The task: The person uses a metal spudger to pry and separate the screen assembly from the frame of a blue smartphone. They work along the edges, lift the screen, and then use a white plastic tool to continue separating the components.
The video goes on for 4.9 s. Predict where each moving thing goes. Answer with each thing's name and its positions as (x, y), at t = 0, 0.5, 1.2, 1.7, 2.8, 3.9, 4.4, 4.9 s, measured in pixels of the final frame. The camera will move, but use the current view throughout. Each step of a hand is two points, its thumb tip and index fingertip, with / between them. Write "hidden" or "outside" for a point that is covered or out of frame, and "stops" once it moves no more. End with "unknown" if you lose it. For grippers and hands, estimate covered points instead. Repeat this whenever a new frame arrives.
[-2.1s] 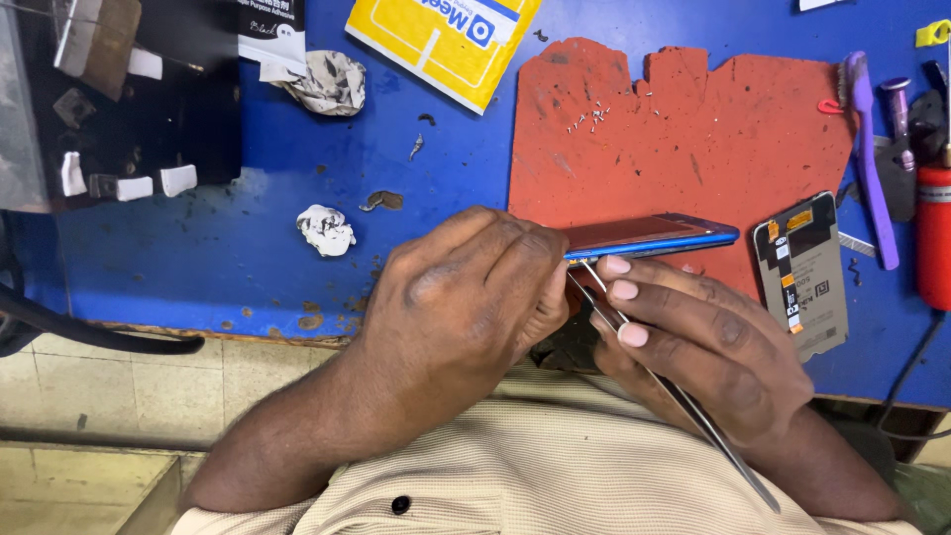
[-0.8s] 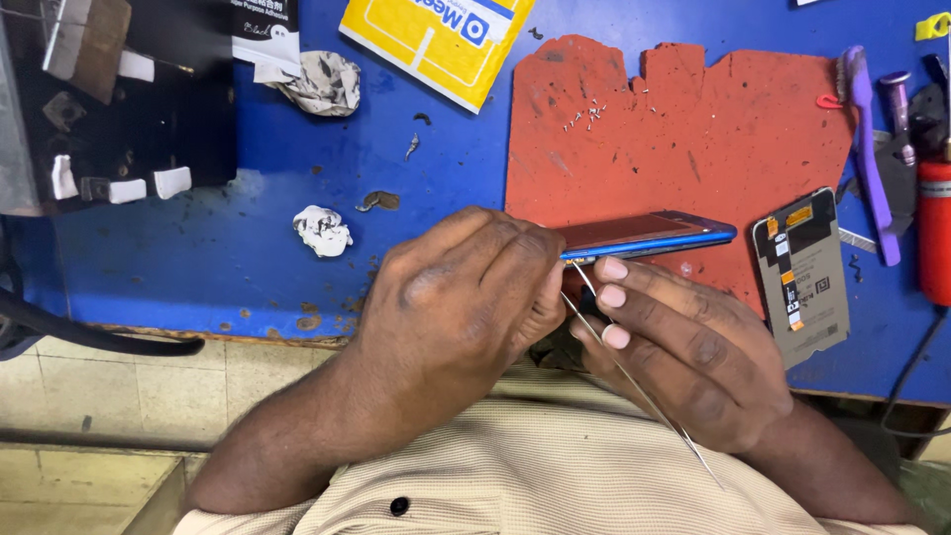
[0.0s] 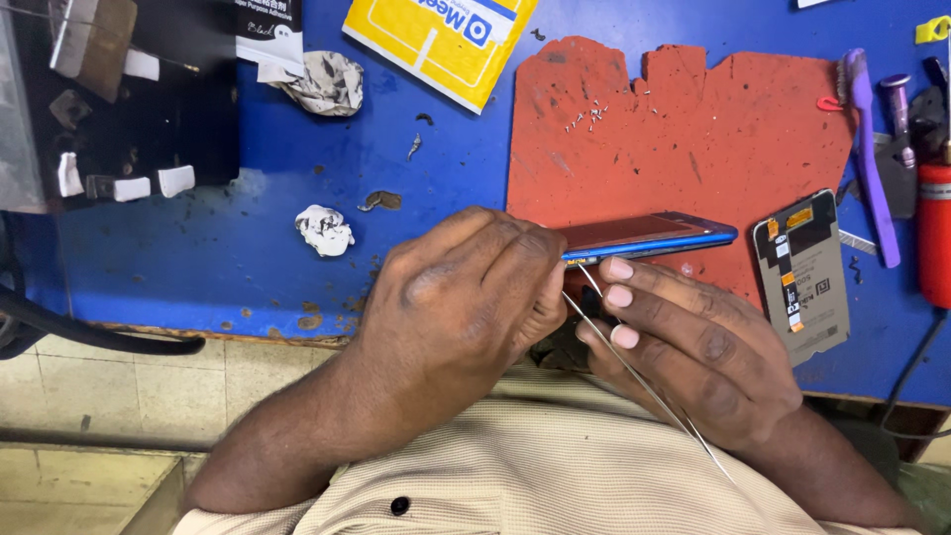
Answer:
blue smartphone: (608, 241) (601, 241) (596, 250) (599, 253) (582, 258) (590, 285) (583, 332) (568, 319)
metal tweezers: (646, 374) (701, 379) (659, 396) (648, 390) (664, 352) (731, 334) (720, 395) (705, 362)
left hand: (560, 283)/(551, 253) (560, 285)/(544, 256) (561, 293)/(551, 262) (561, 293)/(547, 275) (554, 310)/(546, 275) (559, 301)/(554, 267) (547, 338)/(560, 312) (543, 327)/(552, 303)
right hand: (589, 342)/(627, 330) (614, 313)/(658, 317) (608, 338)/(621, 332) (604, 329)/(618, 333) (590, 286)/(601, 260) (609, 285)/(636, 259) (599, 338)/(625, 310) (592, 327)/(614, 299)

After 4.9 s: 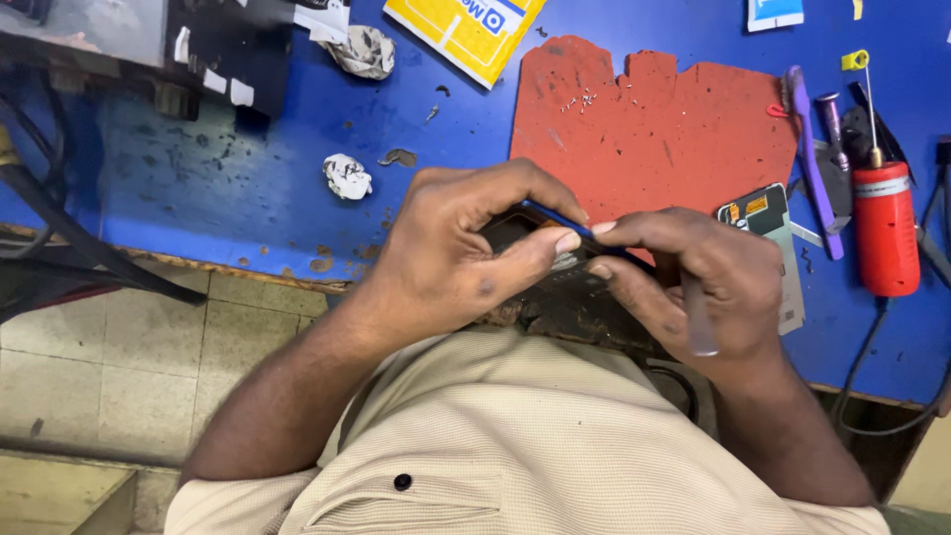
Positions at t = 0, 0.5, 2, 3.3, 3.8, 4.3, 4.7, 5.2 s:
blue smartphone: (576, 245) (578, 247) (588, 230) (604, 275) (595, 261) (563, 195) (544, 184) (575, 238)
metal tweezers: (691, 282) (690, 283) (752, 306) (718, 255) (758, 240) (772, 227) (785, 242) (786, 255)
left hand: (559, 240)/(567, 221) (566, 239)/(569, 221) (602, 246)/(600, 179) (633, 299)/(607, 224) (630, 275)/(609, 201) (576, 197)/(561, 127) (557, 194)/(542, 144) (595, 240)/(615, 160)
right hand: (594, 266)/(614, 231) (597, 268)/(618, 235) (641, 270)/(662, 252) (645, 293)/(654, 295) (662, 268)/(663, 261) (744, 227)/(769, 220) (766, 248)/(793, 225) (755, 264)/(774, 256)

